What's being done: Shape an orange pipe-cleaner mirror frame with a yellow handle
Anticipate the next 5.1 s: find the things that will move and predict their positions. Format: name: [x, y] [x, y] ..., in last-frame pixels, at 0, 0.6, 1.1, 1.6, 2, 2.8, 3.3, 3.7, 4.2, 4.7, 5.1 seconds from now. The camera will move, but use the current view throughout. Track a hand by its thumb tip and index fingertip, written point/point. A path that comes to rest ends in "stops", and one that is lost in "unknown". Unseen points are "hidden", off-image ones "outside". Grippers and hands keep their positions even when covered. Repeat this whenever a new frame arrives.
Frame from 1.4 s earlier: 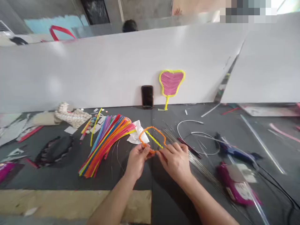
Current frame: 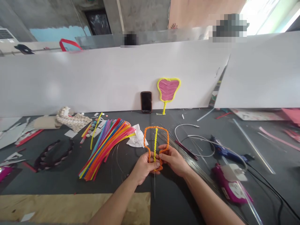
orange pipe-cleaner frame with yellow stem: [156, 146] [155, 154] [157, 170] [158, 182] [159, 182] [161, 174] [165, 171] [164, 171] [160, 176] [161, 180] [159, 182]
left hand: [162, 162]/[158, 158] [145, 147]/[147, 148] [147, 148]/[150, 146] [154, 152]/[155, 153] [155, 153]/[157, 154] [152, 148]/[154, 148] [154, 150]/[155, 148] [154, 152]/[156, 152] [149, 152]/[151, 152] [151, 155]/[154, 156] [150, 154]/[154, 156]
right hand: [159, 154]/[160, 148] [162, 153]/[160, 150] [164, 148]/[160, 146] [162, 153]/[157, 154] [158, 157]/[156, 155] [158, 156]/[159, 154] [161, 155]/[158, 155] [161, 156]/[158, 156] [166, 147]/[162, 146] [162, 153]/[159, 152] [161, 151]/[157, 154]

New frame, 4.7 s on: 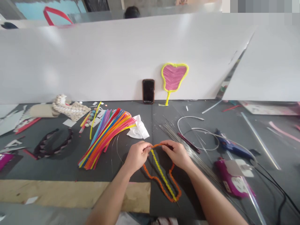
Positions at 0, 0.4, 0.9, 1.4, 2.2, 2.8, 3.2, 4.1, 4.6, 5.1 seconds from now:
orange pipe-cleaner frame with yellow stem: [161, 172] [159, 174] [160, 175] [159, 176] [159, 174] [161, 162] [164, 170] [169, 172] [170, 175] [162, 154]
left hand: [151, 147]/[154, 148] [151, 146]/[155, 148] [155, 146]/[159, 146] [155, 148]/[161, 150] [153, 146]/[160, 145] [150, 140]/[151, 138] [154, 145]/[153, 145] [159, 148]/[158, 151] [161, 151]/[159, 155] [145, 137]/[144, 140]
right hand: [163, 145]/[159, 144] [162, 143]/[157, 146] [164, 143]/[159, 150] [162, 146]/[161, 154] [163, 146]/[162, 153] [170, 139]/[168, 145] [165, 141]/[162, 140] [165, 146]/[162, 142] [163, 146]/[159, 147] [173, 135]/[166, 135]

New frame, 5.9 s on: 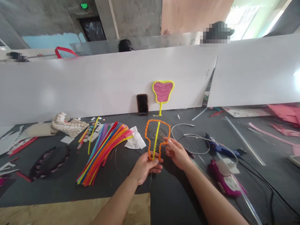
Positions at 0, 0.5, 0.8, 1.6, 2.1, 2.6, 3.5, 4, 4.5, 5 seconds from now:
orange pipe-cleaner frame with yellow stem: [156, 140] [156, 140] [156, 141] [155, 141] [157, 142] [159, 148] [158, 152] [155, 153] stops
right hand: [168, 139]/[165, 139] [163, 144]/[162, 147] [163, 144]/[161, 146] [165, 143]/[164, 147] [164, 145]/[162, 146] [156, 154]/[157, 157] [160, 156]/[158, 159] [155, 159]/[152, 161] [156, 158]/[154, 162] [156, 159]/[156, 163]

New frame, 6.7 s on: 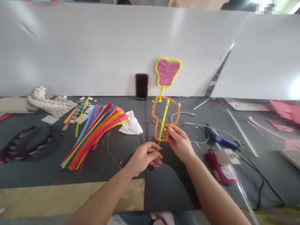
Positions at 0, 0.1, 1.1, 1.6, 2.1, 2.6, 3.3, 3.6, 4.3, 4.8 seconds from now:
orange pipe-cleaner frame with yellow stem: [165, 119] [164, 119] [153, 131] [154, 129] [152, 129] [148, 127] [149, 129] [144, 135] stops
left hand: [163, 152]/[159, 150] [164, 152]/[160, 151] [159, 150]/[149, 148] [160, 149]/[148, 147] [158, 147]/[146, 146] [157, 145]/[147, 142] [153, 140]/[149, 136] [153, 142]/[155, 139] [156, 144]/[154, 146] [155, 143]/[153, 144]
right hand: [169, 128]/[166, 127] [169, 129]/[167, 126] [170, 132]/[166, 126] [166, 135]/[158, 134] [164, 138]/[156, 137] [166, 132]/[165, 124] [157, 140]/[154, 140] [156, 145]/[155, 149] [160, 140]/[155, 138] [160, 138]/[158, 133]

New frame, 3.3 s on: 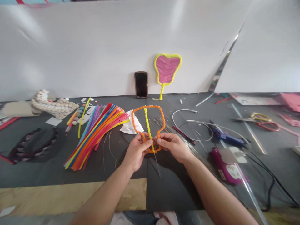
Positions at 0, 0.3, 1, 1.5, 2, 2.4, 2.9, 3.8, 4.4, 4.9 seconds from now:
orange pipe-cleaner frame with yellow stem: [149, 129] [144, 135] [145, 138] [144, 136] [145, 137] [146, 137] [143, 135] [146, 139] [152, 143] [155, 157]
left hand: [153, 140]/[150, 136] [154, 142]/[155, 138] [156, 144]/[155, 145] [155, 142]/[154, 144] [155, 142]/[154, 145] [156, 143]/[155, 146] [155, 141]/[154, 144] [154, 142]/[153, 146] [137, 129]/[140, 127] [145, 134]/[147, 132]
right hand: [157, 140]/[155, 140] [155, 144]/[155, 148] [160, 139]/[155, 137] [160, 138]/[158, 132] [156, 141]/[153, 141] [155, 141]/[154, 144] [156, 138]/[156, 145] [155, 141]/[154, 141] [165, 132]/[160, 128] [164, 131]/[159, 129]

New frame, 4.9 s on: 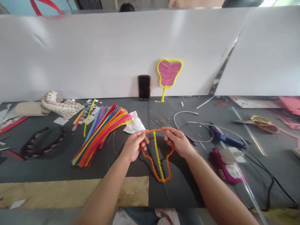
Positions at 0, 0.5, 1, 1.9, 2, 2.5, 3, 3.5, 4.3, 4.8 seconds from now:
orange pipe-cleaner frame with yellow stem: [157, 155] [159, 159] [161, 162] [159, 168] [162, 162] [161, 166] [165, 162] [166, 166] [159, 155] [162, 131]
left hand: [148, 133]/[150, 132] [153, 138]/[153, 133] [152, 138]/[154, 136] [152, 141]/[156, 140] [154, 141]/[154, 136] [153, 139]/[155, 143] [152, 137]/[155, 141] [156, 141]/[156, 146] [147, 133]/[150, 135] [160, 151]/[161, 149]
right hand: [166, 131]/[161, 129] [162, 134]/[159, 133] [162, 134]/[159, 136] [162, 139]/[158, 140] [163, 135]/[160, 136] [163, 139]/[157, 138] [166, 134]/[161, 134] [163, 140]/[156, 138] [167, 130]/[163, 128] [184, 119]/[180, 118]

